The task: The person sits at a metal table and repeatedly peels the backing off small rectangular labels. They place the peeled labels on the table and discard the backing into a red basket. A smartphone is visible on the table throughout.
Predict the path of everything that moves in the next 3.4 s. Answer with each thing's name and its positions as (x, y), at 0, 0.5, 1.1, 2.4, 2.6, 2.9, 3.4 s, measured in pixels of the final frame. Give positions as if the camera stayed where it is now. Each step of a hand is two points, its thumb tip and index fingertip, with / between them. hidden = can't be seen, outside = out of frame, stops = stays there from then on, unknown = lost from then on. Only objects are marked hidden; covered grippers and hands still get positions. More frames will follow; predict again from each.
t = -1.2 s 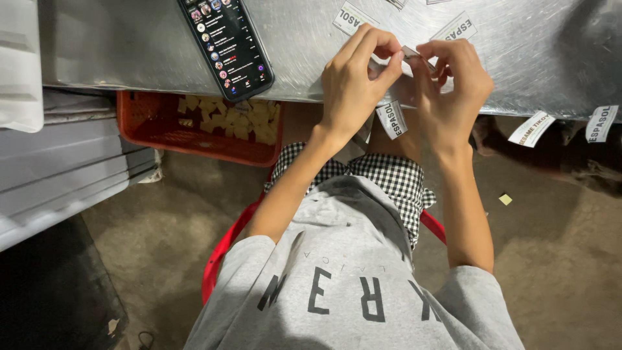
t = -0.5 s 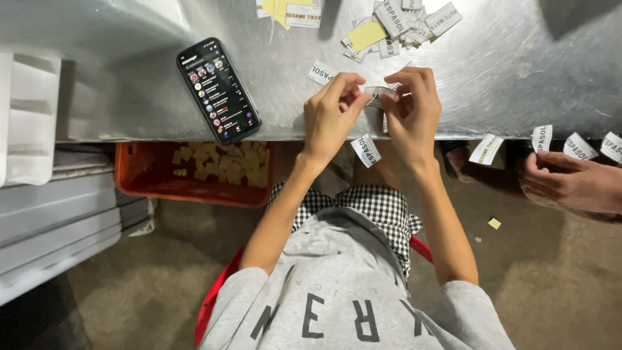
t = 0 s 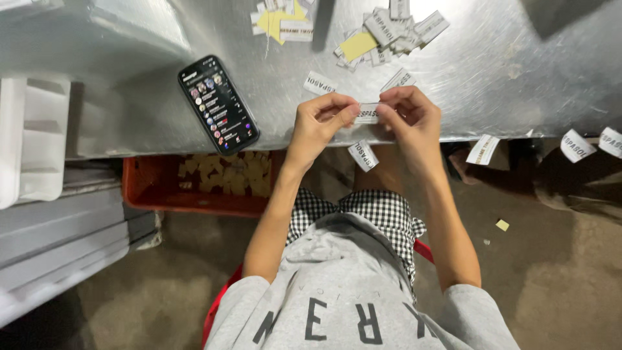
small white printed label: (366, 113) (364, 107) (376, 110) (364, 146) (365, 145) (360, 143) (363, 165)
left hand: (355, 110)/(356, 106) (347, 97)/(345, 97) (365, 116)/(359, 103) (360, 147)/(359, 140) (361, 148)/(360, 141) (362, 152)/(363, 143) (379, 169)/(382, 164)
right hand: (379, 108)/(384, 98) (384, 111)/(393, 95) (385, 113)/(397, 105) (367, 147)/(365, 138) (370, 147)/(370, 142) (372, 148)/(371, 143) (385, 183)/(389, 178)

